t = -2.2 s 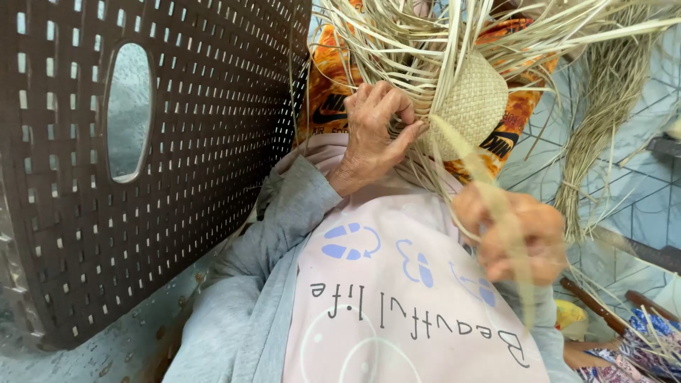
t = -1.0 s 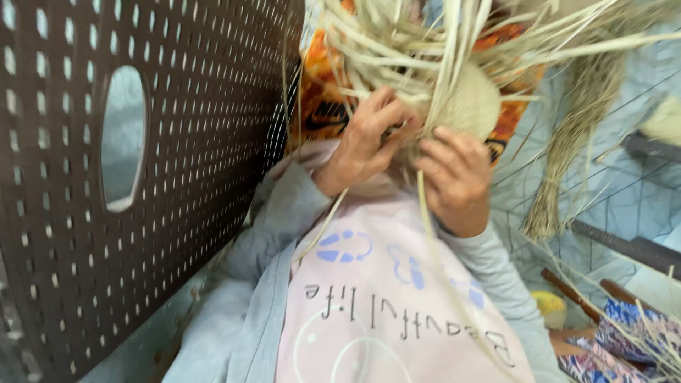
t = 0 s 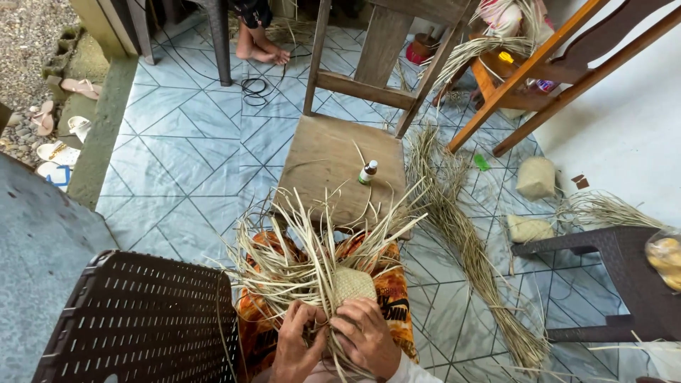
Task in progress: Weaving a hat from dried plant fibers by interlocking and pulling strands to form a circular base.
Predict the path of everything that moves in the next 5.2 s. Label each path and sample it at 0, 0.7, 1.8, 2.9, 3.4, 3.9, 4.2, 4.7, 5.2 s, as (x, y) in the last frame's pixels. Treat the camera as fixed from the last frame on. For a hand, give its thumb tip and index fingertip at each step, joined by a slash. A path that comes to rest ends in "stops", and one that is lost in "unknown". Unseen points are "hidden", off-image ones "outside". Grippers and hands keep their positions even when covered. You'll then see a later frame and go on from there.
partly woven straw hat with loose strands: (336, 287) (403, 157) (441, 140) (439, 144) (440, 136) (433, 150) (434, 152) (439, 141) (439, 139)
left hand: (325, 332)/(322, 322) (382, 202)/(382, 192) (410, 174)/(412, 173) (417, 186)/(392, 182) (415, 176)/(400, 180) (414, 170)/(395, 175) (408, 177)/(394, 172) (409, 172)/(414, 165) (409, 173)/(417, 170)
right hand: (333, 336)/(331, 320) (389, 197)/(383, 186) (406, 192)/(415, 194) (431, 181)/(423, 174) (406, 186)/(412, 186) (467, 338)/(461, 319) (509, 345)/(514, 362) (424, 176)/(425, 164) (421, 176)/(417, 177)

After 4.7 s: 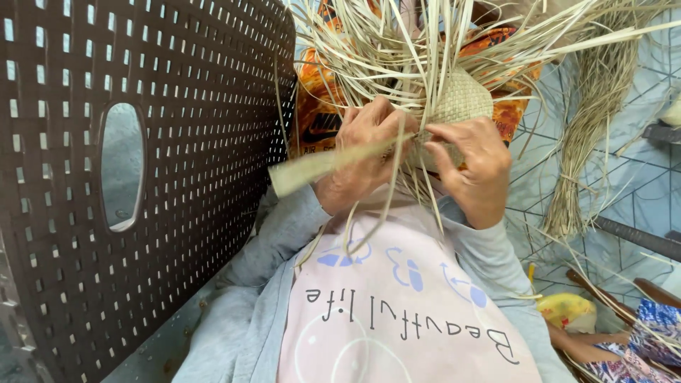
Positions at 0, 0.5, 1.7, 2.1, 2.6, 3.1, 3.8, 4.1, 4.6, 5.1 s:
left hand: (410, 138)/(415, 130) (410, 138)/(418, 133) (418, 141)/(419, 124) (420, 139)/(424, 130) (417, 139)/(423, 128) (419, 140)/(424, 111) (426, 139)/(419, 127) (425, 141)/(406, 126) (424, 141)/(401, 135) (418, 125)/(398, 117)
right hand: (425, 140)/(426, 126) (422, 139)/(417, 140) (423, 119)/(420, 121) (433, 134)/(435, 133) (431, 132)/(430, 132) (425, 140)/(422, 139) (427, 169)/(432, 169) (649, 193)/(567, 207) (424, 146)/(408, 141) (459, 215)/(459, 208)

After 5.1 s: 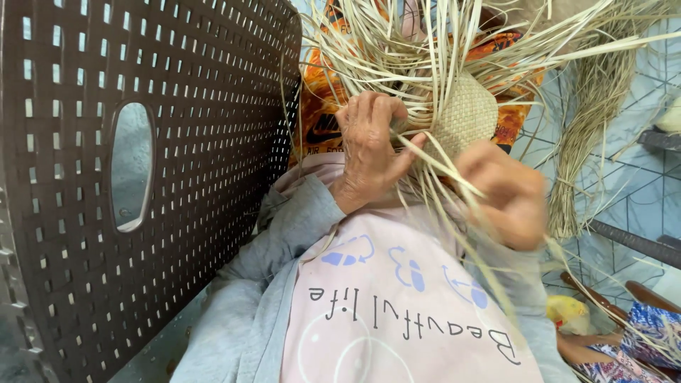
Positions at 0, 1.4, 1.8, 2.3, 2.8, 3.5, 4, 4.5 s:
left hand: (425, 126)/(404, 117) (415, 138)/(422, 124) (421, 135)/(425, 130) (420, 132)/(424, 106) (429, 136)/(439, 113) (423, 135)/(429, 127) (426, 143)/(413, 130) (437, 147)/(427, 144)
right hand: (466, 217)/(465, 210) (420, 128)/(421, 131) (423, 145)/(427, 147) (418, 156)/(422, 147) (448, 116)/(452, 113) (435, 161)/(432, 153) (620, 232)/(628, 239) (437, 149)/(428, 131)

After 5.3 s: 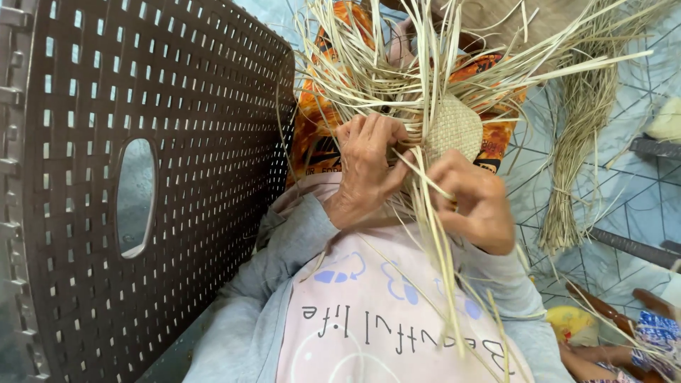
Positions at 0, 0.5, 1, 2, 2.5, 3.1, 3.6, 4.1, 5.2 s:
left hand: (416, 147)/(405, 138) (422, 157)/(400, 143) (381, 140)/(369, 148) (370, 181)/(372, 145) (326, 62)/(332, 60) (341, 97)/(360, 48) (387, 127)/(378, 132) (354, 12)/outside (404, 148)/(390, 137)
right hand: (428, 223)/(441, 213) (496, 275)/(489, 272) outside (398, 168)/(405, 146) (400, 161)/(406, 145) (397, 153)/(401, 140) (399, 151)/(404, 141) (400, 154)/(406, 140) (463, 149)/(462, 148)

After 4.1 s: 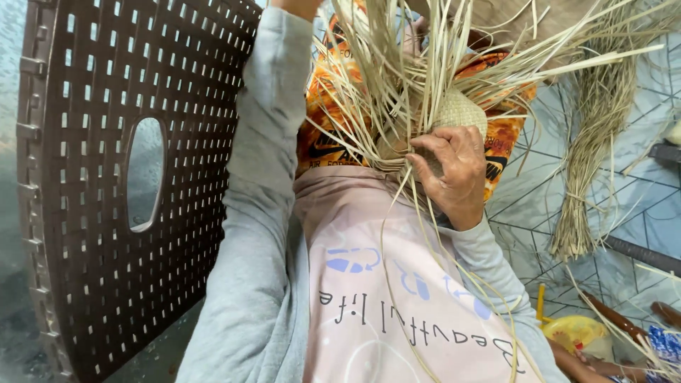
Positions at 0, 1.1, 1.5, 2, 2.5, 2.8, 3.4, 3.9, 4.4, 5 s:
left hand: (368, 13)/outside (411, 150)/(399, 138) (409, 151)/(409, 146) (405, 150)/(411, 143) (411, 156)/(416, 150) (410, 154)/(416, 147) (420, 154)/(417, 146) (416, 148)/(414, 143) (418, 148)/(417, 140) (421, 150)/(419, 146)
right hand: (408, 155)/(415, 142) (471, 153)/(469, 152) (413, 155)/(416, 143) (418, 143)/(422, 144) (412, 165)/(411, 169) (412, 164)/(412, 157) (424, 143)/(428, 139) (425, 166)/(422, 164) (431, 139)/(424, 137) (427, 158)/(427, 157)

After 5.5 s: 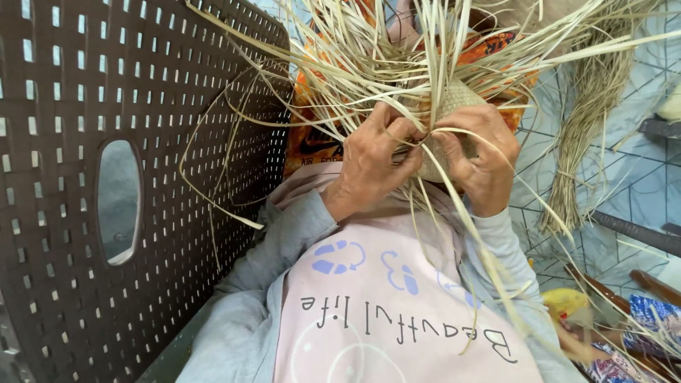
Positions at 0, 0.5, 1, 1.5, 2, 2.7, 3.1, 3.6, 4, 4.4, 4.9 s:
left hand: (418, 145)/(417, 136) (419, 143)/(418, 137) (416, 141)/(422, 135) (424, 123)/(413, 119) (407, 134)/(407, 123) (408, 137)/(415, 132) (405, 138)/(413, 132) (417, 139)/(420, 122) (416, 135)/(419, 131) (418, 132)/(415, 125) (420, 133)/(417, 125)
right hand: (431, 126)/(434, 123) (429, 159)/(422, 159) (427, 153)/(430, 130) (638, 257)/(555, 230) (422, 159)/(436, 134) (418, 144)/(423, 129) (420, 138)/(411, 145) (432, 116)/(423, 122) (421, 148)/(424, 149) (421, 151)/(422, 144) (446, 109)/(448, 111)

